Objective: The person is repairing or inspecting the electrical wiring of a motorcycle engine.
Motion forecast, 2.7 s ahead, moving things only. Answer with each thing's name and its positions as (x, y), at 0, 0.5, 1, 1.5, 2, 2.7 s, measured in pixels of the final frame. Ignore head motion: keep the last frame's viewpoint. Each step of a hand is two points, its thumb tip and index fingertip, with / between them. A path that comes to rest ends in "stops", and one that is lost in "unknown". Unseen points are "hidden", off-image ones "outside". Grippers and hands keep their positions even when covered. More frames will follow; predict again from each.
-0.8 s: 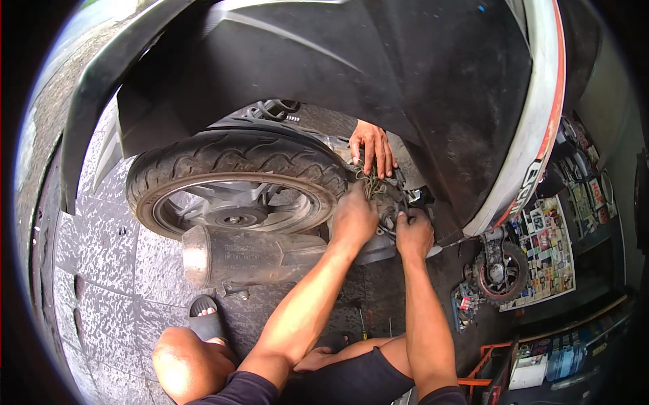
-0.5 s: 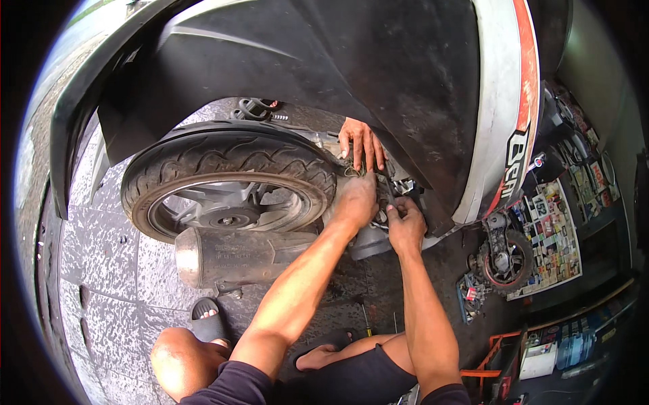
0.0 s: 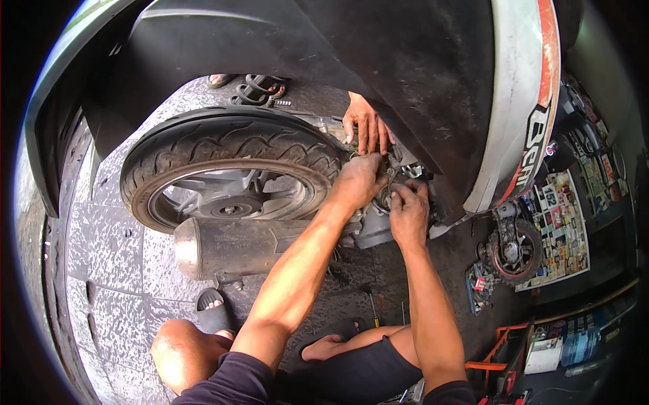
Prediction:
black engine wiring cable: (392, 186) (401, 179) (404, 184) (420, 176) (399, 175) (406, 175)
left hand: (383, 178)/(382, 166) (391, 177)/(389, 156) (409, 154)/(409, 150) (409, 138)/(406, 129) (389, 138)/(383, 118) (382, 172)/(373, 156)
right hand: (396, 198)/(393, 191) (399, 193)/(412, 170) (394, 198)/(416, 180) (418, 183)/(431, 179) (397, 201)/(421, 185) (397, 212)/(414, 192)

